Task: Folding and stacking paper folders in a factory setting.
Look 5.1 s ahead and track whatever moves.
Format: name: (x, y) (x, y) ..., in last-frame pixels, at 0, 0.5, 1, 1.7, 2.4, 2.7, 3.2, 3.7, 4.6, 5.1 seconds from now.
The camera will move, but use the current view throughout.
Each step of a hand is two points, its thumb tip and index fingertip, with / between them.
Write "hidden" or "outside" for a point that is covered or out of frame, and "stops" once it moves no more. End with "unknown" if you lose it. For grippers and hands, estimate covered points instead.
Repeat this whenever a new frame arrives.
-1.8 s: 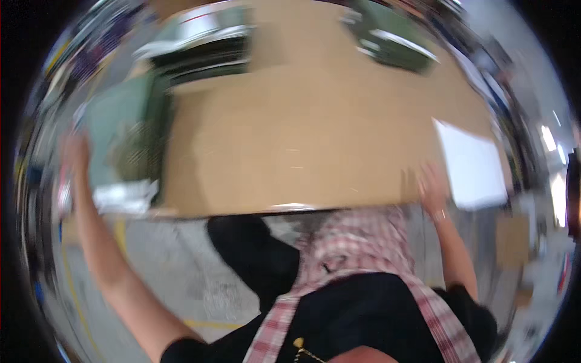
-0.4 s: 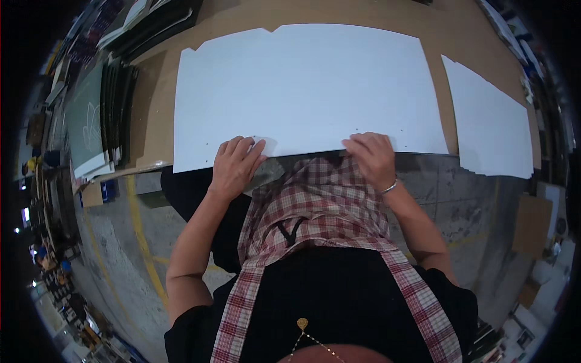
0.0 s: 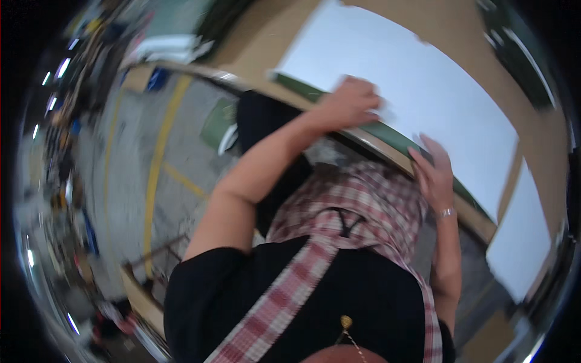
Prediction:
green and white paper folder sheet: (409, 104) (386, 92) (406, 104) (452, 131) (425, 117) (421, 113) (407, 103) (403, 98) (410, 91) (410, 96)
left hand: (374, 120)/(371, 108) (299, 99)/(287, 89) (349, 92)/(342, 86) (388, 152)/(425, 140) (385, 151)/(420, 142) (394, 149)/(429, 140) (397, 140)/(435, 145) (401, 141)/(435, 146) (407, 140)/(440, 142) (415, 176)/(417, 137)
right hand: (421, 163)/(413, 147) (403, 152)/(395, 132) (384, 160)/(378, 135) (462, 212)/(456, 211) (444, 191)/(432, 194) (440, 187)/(448, 183) (428, 186)/(449, 167) (431, 181)/(440, 165) (436, 178)/(445, 157) (422, 184)/(431, 166)

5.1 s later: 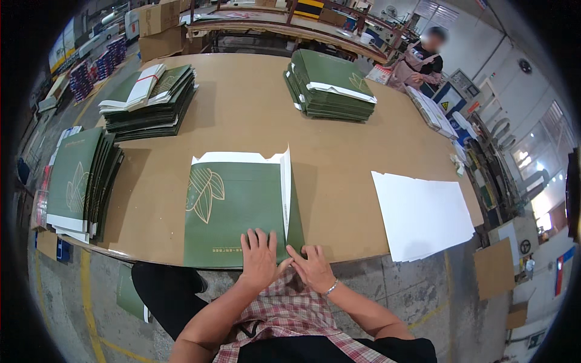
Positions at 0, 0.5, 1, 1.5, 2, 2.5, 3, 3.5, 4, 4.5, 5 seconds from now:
green and white paper folder sheet: (241, 209) (243, 208) (237, 215) (236, 214) (240, 216) (242, 215) (243, 214) (235, 207) (265, 211) (236, 202) hidden
green and white paper folder sheet: (422, 213) (422, 213) (422, 213) (422, 213) (422, 213) (422, 213) (422, 213) (422, 213) (422, 213) (301, 222) (235, 222)
left hand: (286, 261)/(268, 233) (292, 248)/(273, 219) (289, 253)/(272, 222) (290, 251)/(271, 221) (274, 197)/(267, 176) unknown
right hand: (294, 264)/(289, 247) (294, 209)/(297, 184) (288, 215)/(288, 191) unknown

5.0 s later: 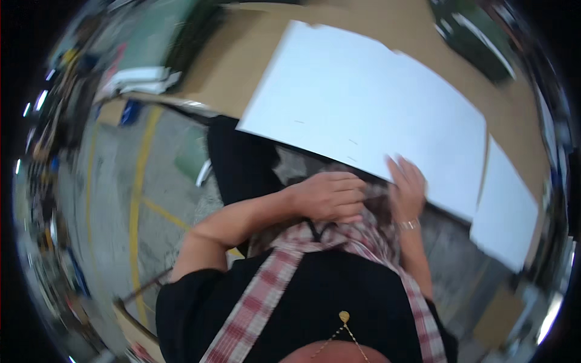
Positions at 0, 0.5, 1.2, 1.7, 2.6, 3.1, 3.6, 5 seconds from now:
green and white paper folder sheet: (368, 113) (400, 129) (393, 106) (414, 130) (418, 137) (420, 130) (415, 131) (386, 119)
left hand: (356, 217)/(361, 204) (353, 151)/(343, 143) (334, 124)/(329, 122) (340, 158)/(375, 144) (344, 152)/(378, 134) (331, 148)/(361, 129) (365, 163)/(391, 147) (378, 160)/(408, 159)
right hand: (396, 181)/(391, 159) (399, 181)/(402, 172) (362, 167)/(359, 148) (373, 211)/(375, 203) (438, 191)/(430, 189) (419, 197)/(412, 199) (422, 199)/(416, 201) (405, 191)/(416, 175)

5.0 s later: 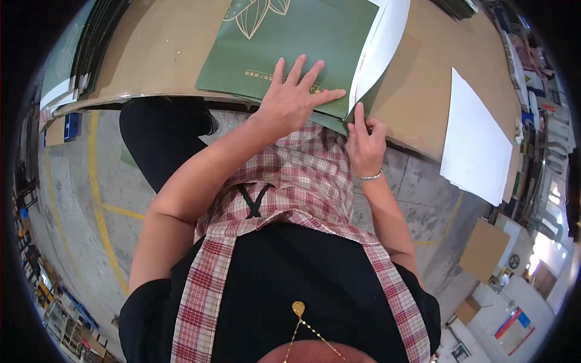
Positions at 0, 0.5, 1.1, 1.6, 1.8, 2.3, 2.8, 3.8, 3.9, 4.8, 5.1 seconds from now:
green and white paper folder sheet: (300, 45) (292, 48) (281, 48) (288, 50) (284, 51) (279, 37) (281, 44) (313, 8) (341, 7) (447, 62) (447, 62)
green and white paper folder sheet: (476, 141) (476, 141) (476, 141) (476, 141) (476, 141) (476, 141) (476, 141) (476, 141) (476, 141) (478, 149) (454, 112)
left hand: (306, 97)/(343, 89) (308, 99)/(343, 93) (340, 113)/(332, 77) unknown
right hand: (348, 126)/(356, 105) (348, 126)/(353, 105) (356, 115)/(362, 90) (357, 76)/(373, 50) (357, 72)/(372, 47) unknown

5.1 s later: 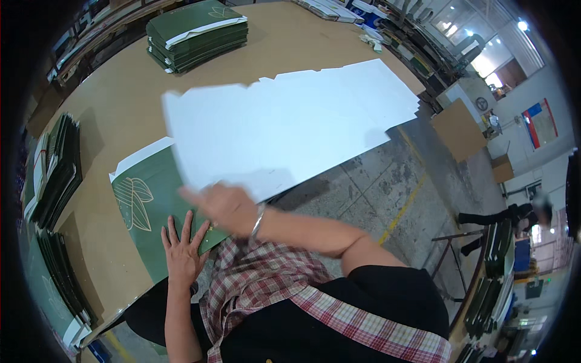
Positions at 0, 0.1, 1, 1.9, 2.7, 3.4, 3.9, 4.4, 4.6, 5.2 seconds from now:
green and white paper folder sheet: (277, 132) (242, 167) (169, 216) (150, 224) (187, 200) (184, 203) (167, 219) (165, 222) stops
left hand: (206, 253)/(202, 224) (207, 260)/(195, 234) (193, 255)/(186, 255) (152, 258)/(159, 257) (191, 248)/(187, 218) (214, 231)/(215, 204) (205, 225)/(219, 196) (209, 223)/(222, 199) (210, 223)/(222, 200) (235, 212)/(208, 195)
right hand: (210, 220)/(190, 187) (204, 283)/(160, 246) (233, 227)/(231, 221) (197, 260)/(179, 258) (263, 192)/(265, 199) (266, 202)/(265, 194) (253, 212)/(240, 189) (248, 213)/(236, 195) (248, 214)/(235, 196) (248, 211)/(231, 198)

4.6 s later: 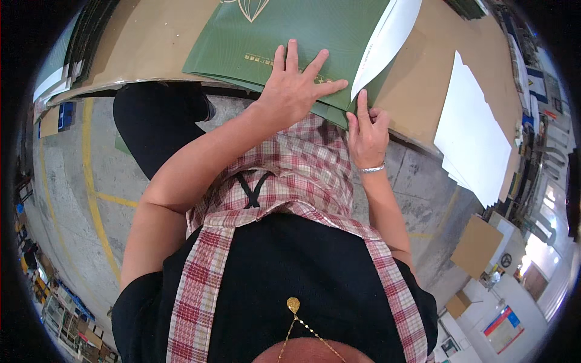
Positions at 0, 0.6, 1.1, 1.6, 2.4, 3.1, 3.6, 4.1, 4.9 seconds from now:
green and white paper folder sheet: (295, 36) (290, 38) (294, 39) (292, 38) (297, 47) (295, 46) (306, 27) (316, 41) hidden
green and white paper folder sheet: (472, 129) (472, 129) (472, 129) (472, 129) (472, 129) (472, 129) (472, 129) (467, 101) (307, 45)
left hand: (310, 84)/(346, 82) (342, 102)/(339, 63) (344, 104)/(345, 62) (345, 107)/(343, 64) unknown
right hand: (347, 115)/(359, 92) (355, 115)/(357, 89) (363, 75)/(380, 47) (372, 52)/(387, 28) (369, 43)/(384, 24) (351, 30)/(367, 14) (433, 145)/(449, 133) (445, 95)/(441, 99) (327, 120)/(314, 98)

